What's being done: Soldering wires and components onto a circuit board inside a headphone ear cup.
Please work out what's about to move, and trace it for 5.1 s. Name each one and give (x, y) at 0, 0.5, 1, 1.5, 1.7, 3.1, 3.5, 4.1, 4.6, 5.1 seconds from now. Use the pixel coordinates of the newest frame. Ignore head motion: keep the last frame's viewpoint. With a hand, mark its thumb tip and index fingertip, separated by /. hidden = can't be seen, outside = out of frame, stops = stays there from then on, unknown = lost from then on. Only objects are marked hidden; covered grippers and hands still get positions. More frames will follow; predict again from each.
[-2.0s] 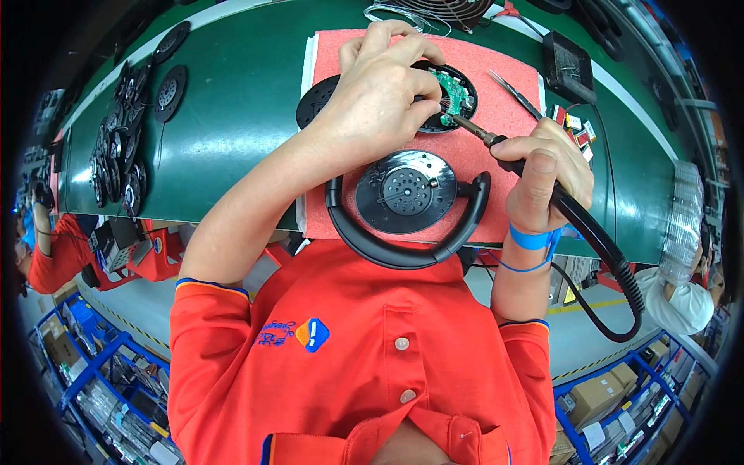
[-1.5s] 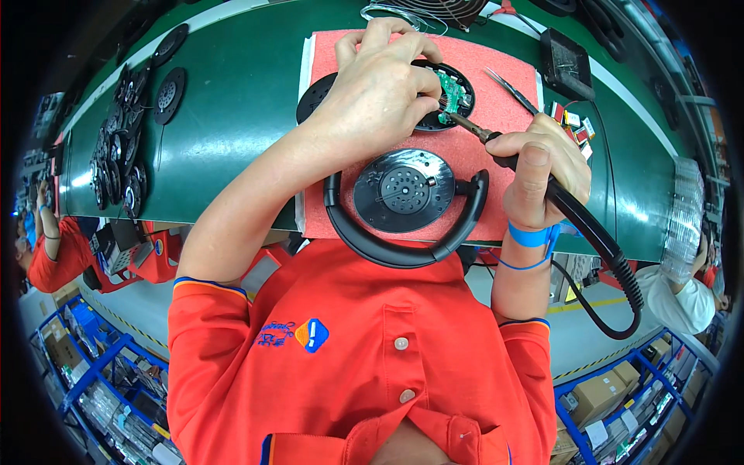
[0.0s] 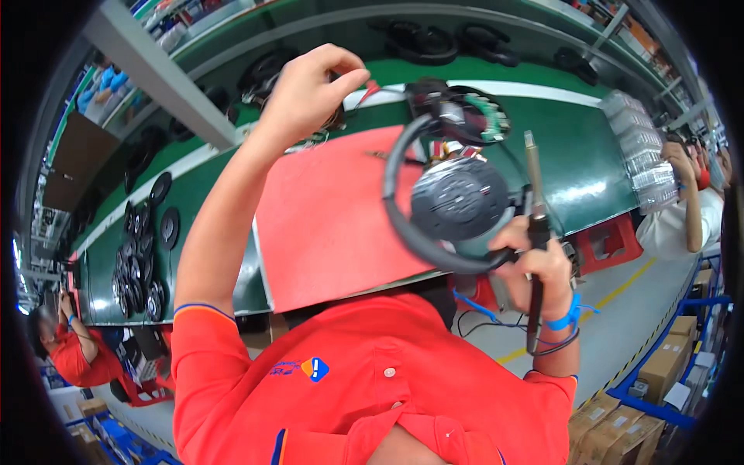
black soldering iron: (538, 232) (555, 56) (552, 46) (496, 163) (454, 194) (355, 191) (349, 186) (352, 192) (369, 188) (371, 180)
black headphones with open ear cup: (457, 192) (547, 36) hidden hidden hidden hidden hidden hidden hidden hidden
black headphones with open ear cup: hidden (488, 43) (519, 38) (327, 246) (340, 246) (329, 259) (316, 261) stops
black oval speaker plate: hidden hidden hidden hidden hidden hidden (271, 268) (284, 259) stops
left hand: (364, 80)/(360, 76) (473, 65)/(480, 53) (463, 31)/(473, 21) (282, 227)/(283, 210) (291, 207)/(285, 188) (237, 208)/(235, 205) (292, 221)/(297, 210) (303, 200)/(307, 197) (318, 192)/(323, 194) (317, 194)/(323, 196)
right hand: (497, 265)/(516, 263) (547, 64)/(552, 55) (540, 48)/(548, 41) (469, 177)/(467, 153) (431, 209)/(427, 192) (336, 208)/(332, 195) (318, 199)/(322, 183) (315, 198)/(322, 176) (336, 201)/(339, 179) (336, 194)/(339, 171)

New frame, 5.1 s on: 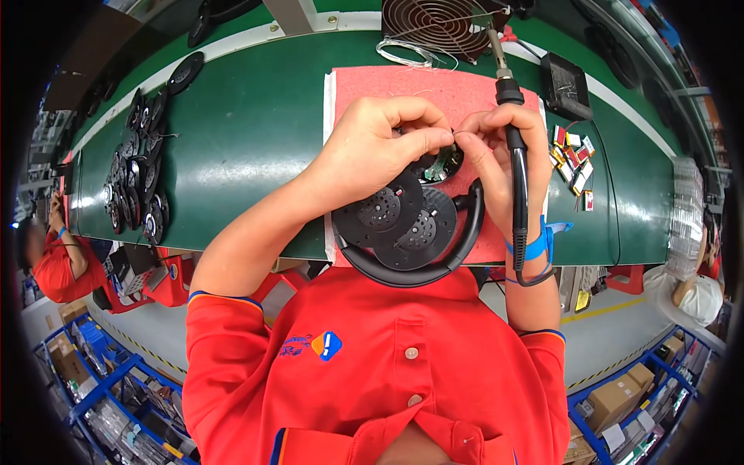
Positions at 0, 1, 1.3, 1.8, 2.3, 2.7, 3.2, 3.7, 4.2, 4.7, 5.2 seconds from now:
black soldering iron: (516, 149) (517, 153) (570, 174) (534, 210) (539, 217) (540, 218) (536, 215) (544, 223) stops
black oval speaker plate: (378, 207) (375, 210) (371, 219) stops
left hand: (445, 136)/(444, 138) (435, 126)/(433, 128) (424, 134)/(423, 129) (421, 145)/(423, 141) (421, 142)/(420, 140) (422, 142)/(421, 140) (422, 142)/(421, 138) (424, 146)/(418, 141) (423, 146)/(412, 142) (421, 141)/(415, 132) (422, 140)/(418, 133)
right hand: (460, 141)/(483, 119) (474, 141)/(488, 124) (576, 193)/(559, 139) (545, 199)/(512, 191) (510, 180)/(497, 187) (511, 181)/(497, 187) (523, 189)/(506, 193) (520, 189)/(504, 194) (520, 192)/(497, 195) (514, 192)/(492, 193) (527, 195)/(499, 197)

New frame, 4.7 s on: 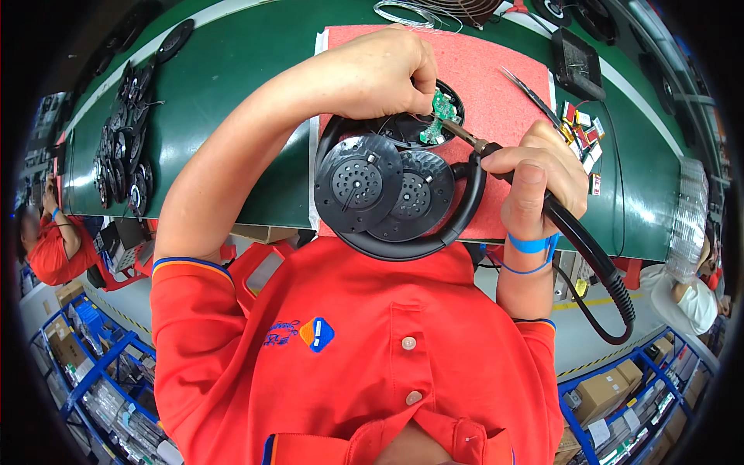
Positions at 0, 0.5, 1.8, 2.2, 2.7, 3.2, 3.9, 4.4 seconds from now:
black soldering iron: (548, 203) (552, 205) (545, 206) (550, 208) (560, 208) (562, 210) (544, 208) (546, 212)
left hand: (419, 104)/(414, 95) (420, 103)/(416, 96) (417, 105)/(411, 96) (419, 107)/(409, 97) (422, 109)/(417, 104) (426, 110)/(425, 103) stops
right hand: (523, 158)/(496, 161) (538, 163)/(503, 166) (523, 161)/(498, 165) (534, 168)/(504, 168) (529, 161)/(513, 168) (539, 166)/(517, 168) (520, 165)/(496, 168) (528, 167)/(504, 173)

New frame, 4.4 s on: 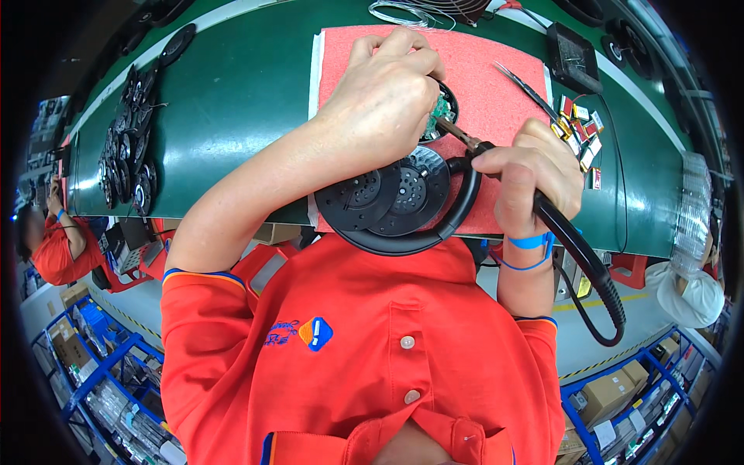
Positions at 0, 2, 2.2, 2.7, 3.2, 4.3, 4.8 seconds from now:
black soldering iron: (539, 202) (501, 128) (540, 156) (569, 203) (527, 215) (532, 208) (530, 207)
left hand: (417, 106)/(424, 100) (426, 101)/(426, 101) (403, 102)/(401, 100) (399, 114)/(399, 114) (397, 109)/(399, 108) (396, 110)/(397, 109) (402, 115)/(400, 113)
right hand: (517, 156)/(497, 165) (450, 118)/(474, 90) (494, 127)/(508, 112) (592, 255)/(547, 156) (506, 189)/(484, 179) (504, 167)/(486, 169) (509, 171)/(481, 165)

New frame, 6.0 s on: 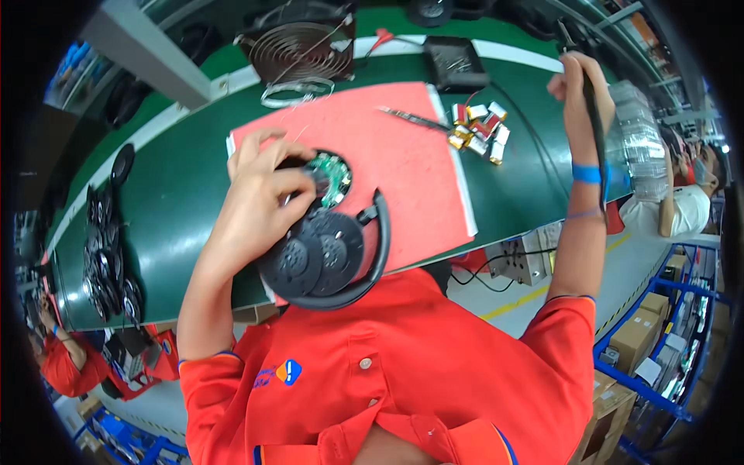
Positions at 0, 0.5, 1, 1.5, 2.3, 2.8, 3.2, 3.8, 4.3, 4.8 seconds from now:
black soldering iron: (591, 105) (534, 30) (617, 90) (624, 168) (462, 172) (466, 146) (466, 158) (403, 169) (414, 156) (393, 170)
black headphones with open ear cup: (329, 238) (315, 239) (462, 99) (579, 32) hidden hidden hidden hidden hidden hidden
black headphones with open ear cup: hidden (540, 13) (623, 58) (624, 116) (299, 206) (350, 185) (377, 187) (335, 210) (334, 219) (325, 219)
black oval speaker plate: (291, 260) (270, 261) (439, 98) hidden hidden hidden hidden hidden hidden hidden
black oval speaker plate: hidden hidden hidden hidden hidden hidden (110, 197) (252, 256) (282, 251) (257, 214)
small silver and yellow battery: (282, 195) (266, 206) hidden hidden hidden hidden hidden hidden hidden hidden
metal tweezers: (415, 119) (415, 119) hidden hidden (419, 177) (415, 128) (386, 121) stops
left hand: (306, 196)/(303, 192) (271, 274)/(245, 236) (406, 74)/(394, 70) (549, 86)/(577, 58) (257, 266)/(255, 265) (343, 279)/(324, 268) (128, 216)/(126, 204) (279, 191)/(287, 194) (340, 165)/(346, 170) (318, 128)/(318, 137)
right hand: (566, 62)/(560, 55) (537, 39)/(534, 25) (615, 86)/(616, 77) (619, 174)/(623, 160) (456, 163)/(447, 155) (445, 131)/(445, 115) (432, 153)/(437, 141) (358, 172)/(362, 151) (359, 159)/(369, 132) (361, 165)/(363, 146)

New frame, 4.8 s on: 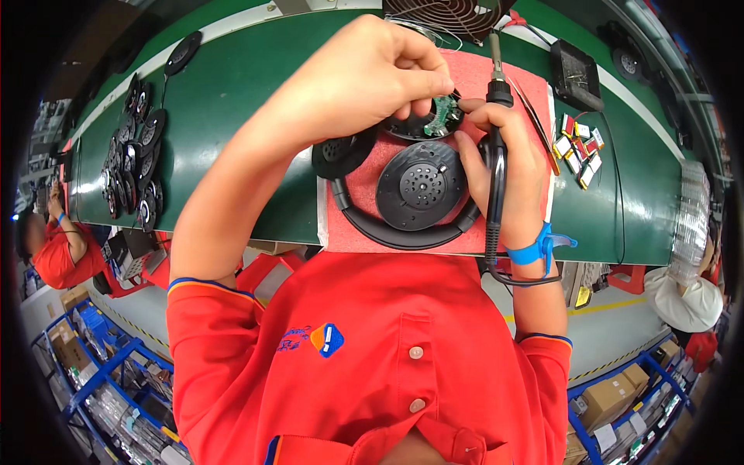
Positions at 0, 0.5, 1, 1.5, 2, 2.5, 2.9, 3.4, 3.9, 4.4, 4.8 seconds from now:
black soldering iron: (498, 153) (521, 150) (526, 192) (522, 187) (530, 191) (525, 187) (529, 188) (535, 196) (529, 194) (526, 193) (532, 192)
black oval speaker plate: (342, 146) (324, 158) (326, 160) (326, 160) (326, 160) (326, 160) (326, 160) (326, 160) hidden hidden hidden
left hand: (444, 81)/(437, 90) (407, 99)/(406, 96) (405, 96)/(406, 89) (409, 98)/(405, 95) (410, 99)/(406, 94) (408, 99)/(405, 94) (407, 96)/(406, 91) (410, 101)/(407, 98) (413, 103)/(411, 100) (413, 101)/(409, 96) (412, 101)/(406, 96)
right hand: (465, 136)/(478, 118) (486, 127)/(487, 106) (504, 155)/(484, 154) (493, 143)/(480, 147) (513, 157)/(490, 152) (495, 144)/(479, 147) (511, 153)/(488, 152) (516, 153)/(490, 156) (500, 149)/(479, 152) (496, 149)/(480, 153) (529, 160)/(498, 155)

